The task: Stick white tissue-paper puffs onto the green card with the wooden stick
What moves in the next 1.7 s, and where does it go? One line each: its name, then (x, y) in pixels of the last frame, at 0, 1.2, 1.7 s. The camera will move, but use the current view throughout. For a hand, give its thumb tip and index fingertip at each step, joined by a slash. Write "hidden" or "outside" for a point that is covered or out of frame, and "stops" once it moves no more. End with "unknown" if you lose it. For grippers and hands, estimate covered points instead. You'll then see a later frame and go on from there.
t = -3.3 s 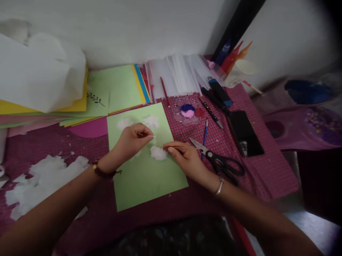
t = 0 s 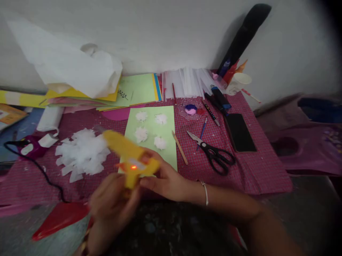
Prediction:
yellow glue gun: (130, 155) (180, 137) (176, 133)
left hand: (138, 183)/(136, 180) (157, 156)/(164, 153) (157, 155)/(163, 156)
right hand: (137, 186)/(134, 154) (177, 143)/(173, 142) (172, 138)/(172, 141)

